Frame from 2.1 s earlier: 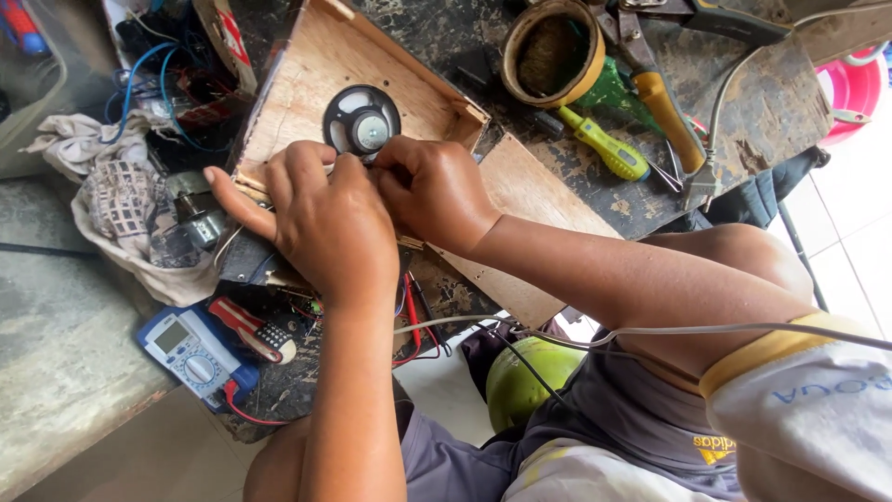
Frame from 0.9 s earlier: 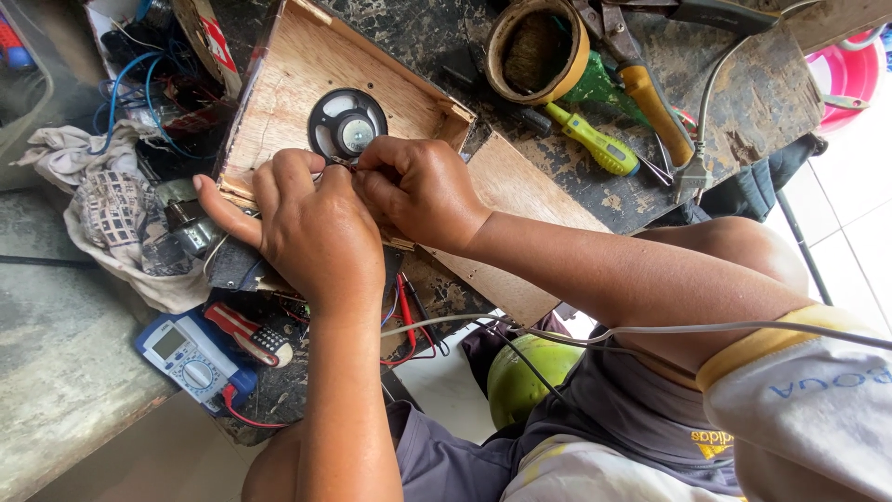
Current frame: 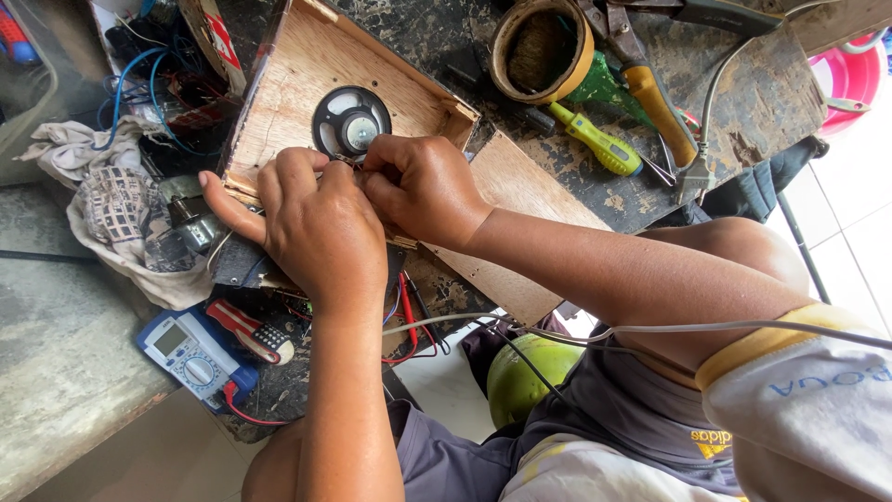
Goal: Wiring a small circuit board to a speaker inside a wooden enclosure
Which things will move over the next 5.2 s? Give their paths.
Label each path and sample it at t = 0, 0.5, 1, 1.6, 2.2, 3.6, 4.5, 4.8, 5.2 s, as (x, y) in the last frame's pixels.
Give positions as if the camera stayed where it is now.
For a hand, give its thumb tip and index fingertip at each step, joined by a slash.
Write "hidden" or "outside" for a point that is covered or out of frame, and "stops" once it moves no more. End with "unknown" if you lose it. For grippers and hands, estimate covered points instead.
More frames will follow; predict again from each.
thin white speaker wire: (217, 248) (217, 246) (217, 248) (218, 249) (222, 252) (224, 253) (228, 256) stops
right hand: (373, 183)/(374, 184) (372, 180)/(370, 176) (371, 181)/(369, 185) (370, 187)/(359, 182) (375, 177)/(366, 180) (370, 194)/(346, 179) (360, 182)/(373, 177) (370, 179)/(379, 175) (376, 191)/(371, 202)

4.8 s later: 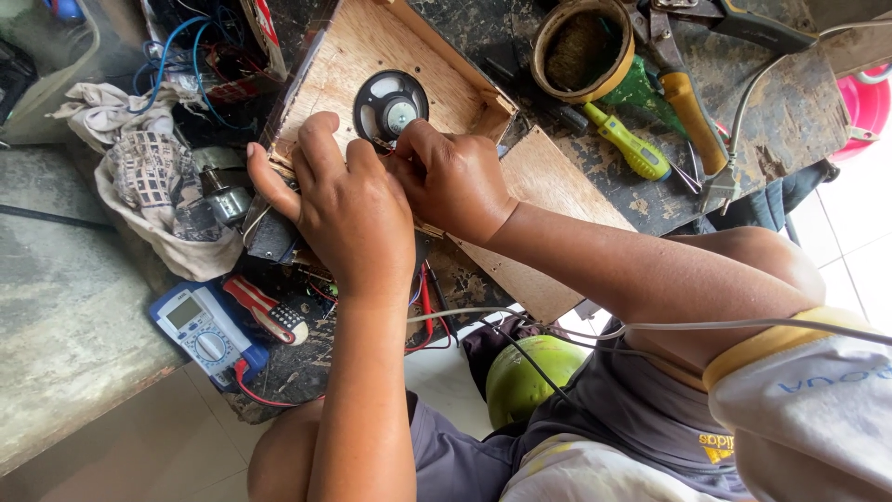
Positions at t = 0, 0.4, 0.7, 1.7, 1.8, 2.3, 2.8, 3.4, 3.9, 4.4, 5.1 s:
wooden speaker enclosure: (381, 112) (383, 115) (382, 119) (374, 146) stops
thin white speaker wire: (256, 223) (258, 223) (257, 224) (306, 197) (303, 195) (315, 185) (298, 203) (300, 207) (276, 212) (251, 229) (334, 252)
thin red and black wires: hidden hidden hidden (371, 299) (371, 299) (371, 299) (371, 299) (371, 299) (371, 299) (357, 307) (347, 316)
left hand: (364, 145)/(372, 172) (370, 154)/(374, 177) (374, 151)/(372, 173) (252, 241)/(239, 234) (246, 249)/(231, 242) (288, 281)/(276, 248) (295, 291)/(302, 286) (283, 307)/(292, 312) (279, 294)/(291, 306) (276, 297)/(291, 309) (310, 354)/(307, 312)
right hand: (400, 157)/(411, 153) (405, 170)/(398, 180) (391, 154)/(391, 177) (395, 174)/(391, 177) (393, 173)/(395, 176) (412, 160)/(409, 165) (404, 168)/(409, 167) (402, 175)/(409, 175) (425, 195)/(416, 187) (335, 368)/(344, 314) (314, 349)/(315, 338)

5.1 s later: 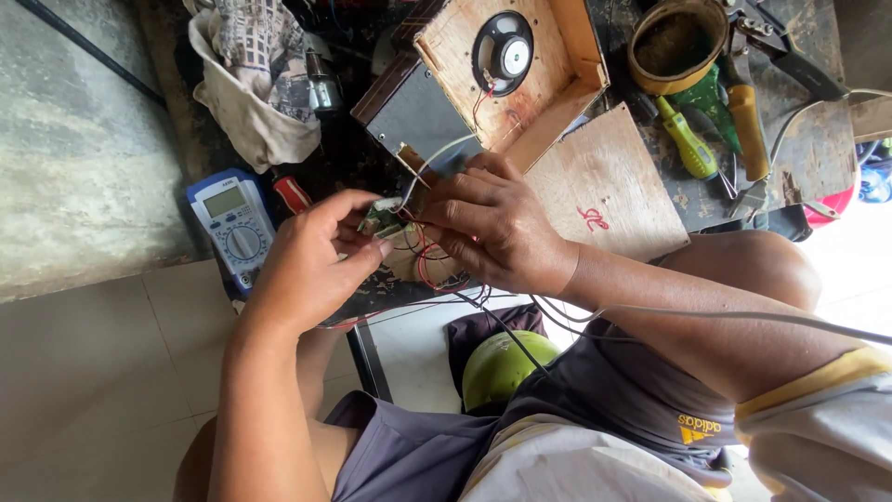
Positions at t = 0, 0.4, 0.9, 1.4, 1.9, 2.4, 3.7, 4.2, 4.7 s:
small green circuit board with LED display: (385, 218) (380, 203) (455, 145) (490, 126) (494, 129) (484, 130) (462, 121) (489, 135) (481, 145)
thin white speaker wire: (435, 155) (442, 149) (507, 73) (579, 57) (575, 68) (573, 66) (551, 84) (566, 86) (555, 77)
thin red and black wires: (420, 227) (430, 181) (485, 119) (503, 125) (491, 127) (489, 129) (475, 131) (486, 134) (483, 137)
left hand: (379, 252)/(385, 211) (379, 236)/(371, 213) (466, 194)/(442, 141) (501, 159)/(479, 130) (492, 147)/(487, 148) (478, 140)/(485, 147) (448, 122)/(452, 117) (484, 147)/(489, 142) (480, 162)/(482, 144)
right hand: (422, 230)/(417, 223) (454, 192)/(429, 189) (511, 120)/(503, 120) (518, 149)/(515, 144) (508, 154)/(505, 149) (507, 152)/(506, 152) (532, 174)/(512, 172) (500, 161)/(489, 159) (499, 164)/(491, 161)

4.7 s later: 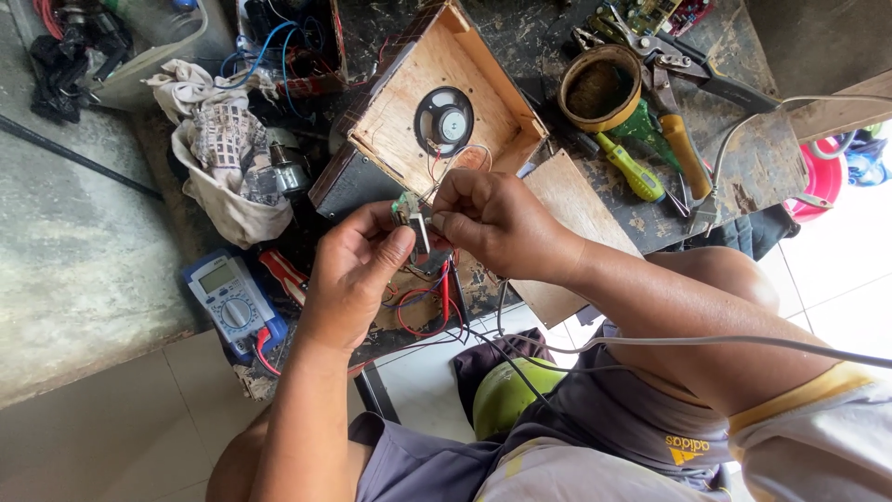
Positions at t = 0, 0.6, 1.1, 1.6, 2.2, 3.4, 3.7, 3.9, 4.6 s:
wooden speaker enclosure: (429, 130) (429, 130) (429, 130) (429, 130) (429, 130) (429, 130) (429, 130) (429, 130) (435, 148)
small green circuit board with LED display: (413, 218) (406, 213) (417, 215) (419, 217) (419, 226) (389, 230) (394, 236) (403, 240) (397, 245)
thin white speaker wire: (471, 148) (473, 138) (477, 138) (473, 136) (464, 144) (442, 171) (442, 186) (447, 191) (447, 197)
thin red and black wires: (432, 198) (429, 192) hidden hidden hidden (436, 209) (447, 213) (452, 222) (450, 229)
left hand: (417, 230)/(421, 212) (409, 229)/(414, 214) (427, 237)/(422, 214) (427, 232)/(430, 214) (414, 237)/(425, 219) (379, 254)/(387, 219) (386, 256)/(394, 223) (393, 261)/(402, 227) (385, 267)/(393, 235)
right hand: (439, 226)/(432, 224) (439, 218)/(434, 218) (439, 219)/(436, 220) (441, 221)/(436, 224) (439, 228)/(436, 229) (463, 152)/(452, 170) (447, 161)/(444, 170) (443, 160)/(444, 176) (448, 179)/(446, 182)

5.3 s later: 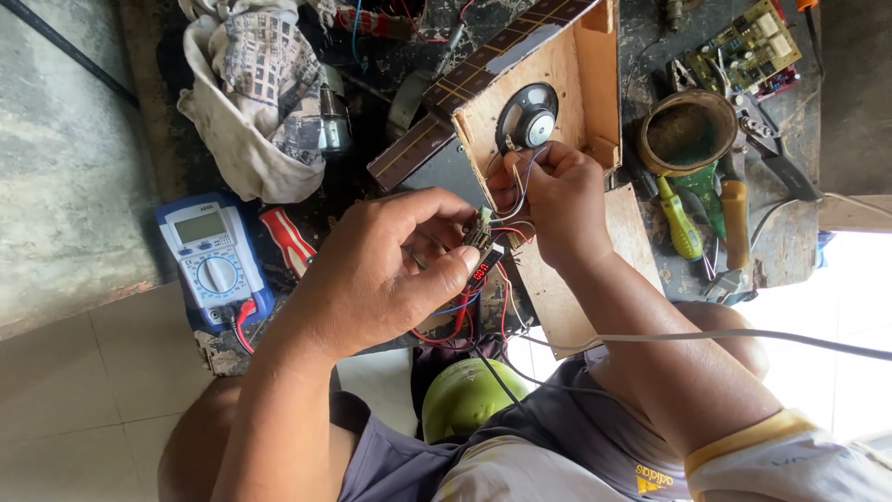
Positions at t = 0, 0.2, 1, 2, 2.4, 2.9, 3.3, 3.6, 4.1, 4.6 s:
wooden speaker enclosure: (510, 120) (508, 118) (511, 122) (511, 123) (504, 125) (502, 144) (489, 144) (490, 142) (492, 168) (495, 168)
thin white speaker wire: (520, 191) (522, 188) (520, 196) (515, 168) (513, 158) (501, 158) (499, 155) (497, 159) (487, 171) (489, 168)
thin red and black wires: (513, 227) (515, 226) (509, 234) (505, 207) (503, 191) (502, 190) (500, 188) (501, 190) (496, 196) (491, 201)
left hand: (464, 262)/(474, 231) (463, 258)/(473, 226) (459, 267)/(473, 232) (466, 258)/(481, 237) (468, 261)/(465, 228) (468, 266)/(446, 237) stops
right hand: (516, 153)/(510, 160) (516, 153)/(510, 160) (520, 158)/(509, 163) (517, 146)/(518, 151) (513, 150)/(516, 152) (520, 149)/(513, 141) (509, 153)/(509, 151) (510, 154)/(508, 154) (490, 166)/(499, 179) (511, 162)/(500, 158)

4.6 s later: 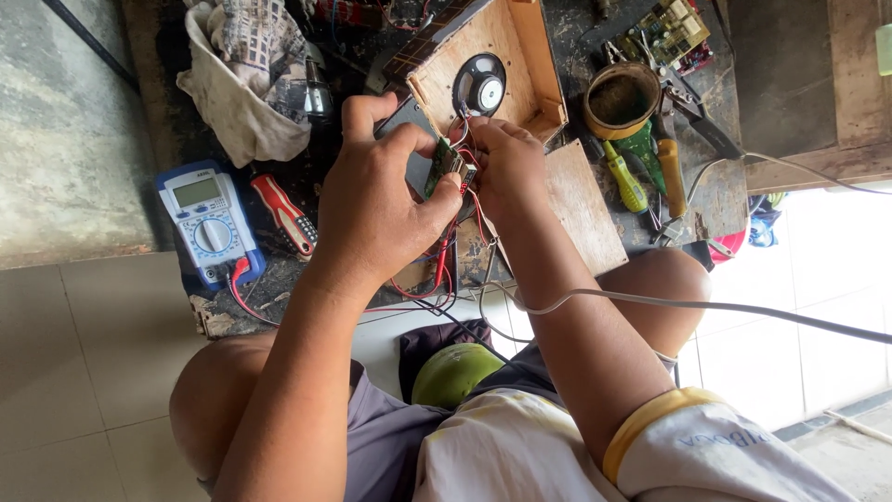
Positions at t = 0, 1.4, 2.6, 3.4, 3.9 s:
wooden speaker enclosure: (464, 95) (485, 97) (524, 80) (513, 78) (520, 75)
small green circuit board with LED display: (449, 166) (453, 233) hidden hidden hidden
thin white speaker wire: (464, 128) (463, 181) hidden hidden hidden
thin red and black wires: (468, 156) (485, 240) hidden hidden hidden
left hand: (449, 179)/(426, 159) (429, 175)/(428, 146) (476, 115)/(488, 124) (468, 105)/(473, 116) (476, 104)/(488, 114)
right hand: (482, 121)/(473, 119) (500, 176)/(492, 163) (581, 116)/(601, 71) (568, 127)/(574, 101) (565, 125)/(571, 101)

